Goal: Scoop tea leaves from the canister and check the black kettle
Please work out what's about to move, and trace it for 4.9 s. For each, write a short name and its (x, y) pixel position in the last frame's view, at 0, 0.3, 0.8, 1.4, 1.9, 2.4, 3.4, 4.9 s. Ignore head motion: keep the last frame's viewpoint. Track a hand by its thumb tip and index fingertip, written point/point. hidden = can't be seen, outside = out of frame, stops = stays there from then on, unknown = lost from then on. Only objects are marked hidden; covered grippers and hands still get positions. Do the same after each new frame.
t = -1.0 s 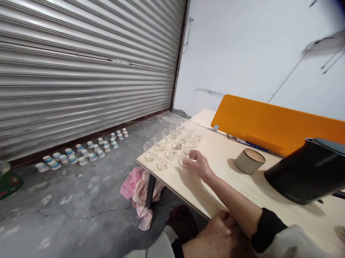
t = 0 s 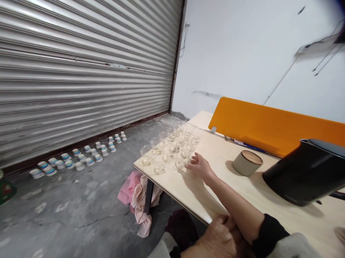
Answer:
clear plastic cup: hidden hidden outside outside outside (262, 206) (248, 191) (247, 192)
left hand: (249, 252)/(251, 238) (245, 250)/(247, 242) outside/(250, 235) (244, 255)/(269, 249) (244, 257)/(256, 242) outside/(250, 233) stops
right hand: (184, 164)/(192, 152) (182, 165)/(190, 152) (239, 199)/(238, 181) unknown

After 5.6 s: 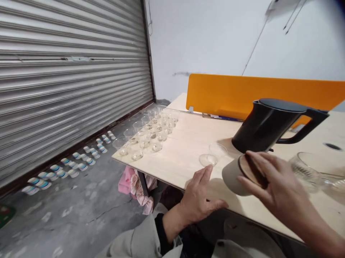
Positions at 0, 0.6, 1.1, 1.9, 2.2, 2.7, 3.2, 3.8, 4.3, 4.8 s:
beige ceramic tea canister: (237, 176) (218, 180) (224, 184) (226, 186) (226, 186) stops
round wooden lid: (252, 171) (225, 177) (237, 168) (259, 188) stops
long golden spoon: (323, 177) (323, 177) (323, 177) (323, 177) (323, 177) outside (253, 184) (249, 180) (250, 175) (251, 172)
left hand: (230, 207)/(213, 167) (239, 197)/(222, 164) (237, 201)/(221, 167) (234, 201)/(219, 168) (234, 200)/(219, 168) (235, 201)/(219, 168) (237, 202)/(219, 167) stops
right hand: (243, 176)/(247, 150) (215, 183)/(222, 161) (233, 170)/(232, 157) (309, 183)/(326, 180) (322, 174)/(334, 172) outside (268, 195)/(261, 190) (274, 179)/(266, 181) (275, 170)/(271, 175) (270, 168)/(271, 172)

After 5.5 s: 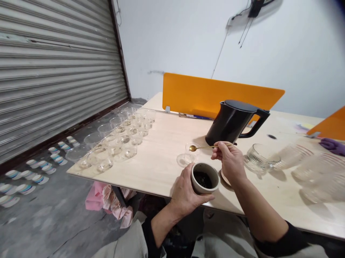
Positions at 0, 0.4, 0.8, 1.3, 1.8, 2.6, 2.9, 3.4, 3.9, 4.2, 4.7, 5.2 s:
beige ceramic tea canister: (204, 180) (204, 180) (204, 179) (203, 180) (203, 181) (203, 181) (204, 180) (198, 183) (197, 182) (188, 174) (180, 129) (190, 134)
round wooden lid: (225, 178) (225, 178) (225, 178) (225, 178) (225, 178) (227, 177) (231, 172) (202, 179) (201, 179) (187, 164) (178, 121) (191, 126)
long golden spoon: (205, 148) (211, 142) (212, 143) (275, 152) (264, 158) stops
left hand: (211, 196)/(196, 164) (211, 196)/(195, 163) (212, 196)/(195, 163) (210, 195)/(194, 165) (209, 195)/(194, 165) (211, 197)/(194, 165) (211, 197)/(195, 165) (212, 195)/(196, 164) (212, 197)/(197, 165) (200, 185)/(179, 151) (187, 130)/(176, 119) (197, 136)/(188, 124)
right hand: (220, 140)/(218, 144) (225, 139)/(222, 143) (229, 140)/(225, 143) (284, 155)/(279, 154) (267, 154)/(263, 158) (223, 181)/(226, 166) (223, 177)/(228, 157) (199, 187)/(196, 163) (204, 184)/(198, 162) (236, 178)/(230, 164) (232, 183)/(225, 176) (227, 184)/(221, 177)

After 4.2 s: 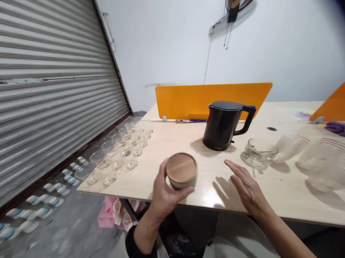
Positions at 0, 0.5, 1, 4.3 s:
beige ceramic tea canister: (181, 177) (174, 135) (186, 138) (183, 137)
round wooden lid: (181, 168) (173, 128) (186, 130) (184, 130)
black electric kettle: (222, 126) (222, 126) (222, 126) (247, 161)
left hand: (193, 186)/(171, 156) (180, 136)/(170, 127) (192, 140)/(183, 129) (239, 183)/(226, 161)
right hand: (230, 175)/(224, 162) (230, 180)/(224, 174) (226, 183)/(221, 177) unknown

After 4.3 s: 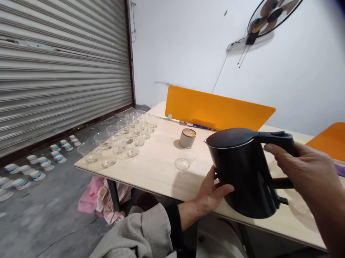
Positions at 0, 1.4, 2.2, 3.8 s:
black electric kettle: (243, 172) (232, 169) (230, 168) (233, 170)
left hand: (236, 188)/(225, 167) (223, 178)/(218, 166) (220, 176)/(217, 166) (224, 181)/(218, 166)

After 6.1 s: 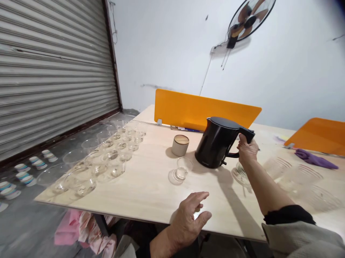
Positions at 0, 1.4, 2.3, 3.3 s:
left hand: (210, 215)/(211, 195) (165, 180)/(162, 171) (176, 185)/(167, 167) (174, 183)/(165, 166)

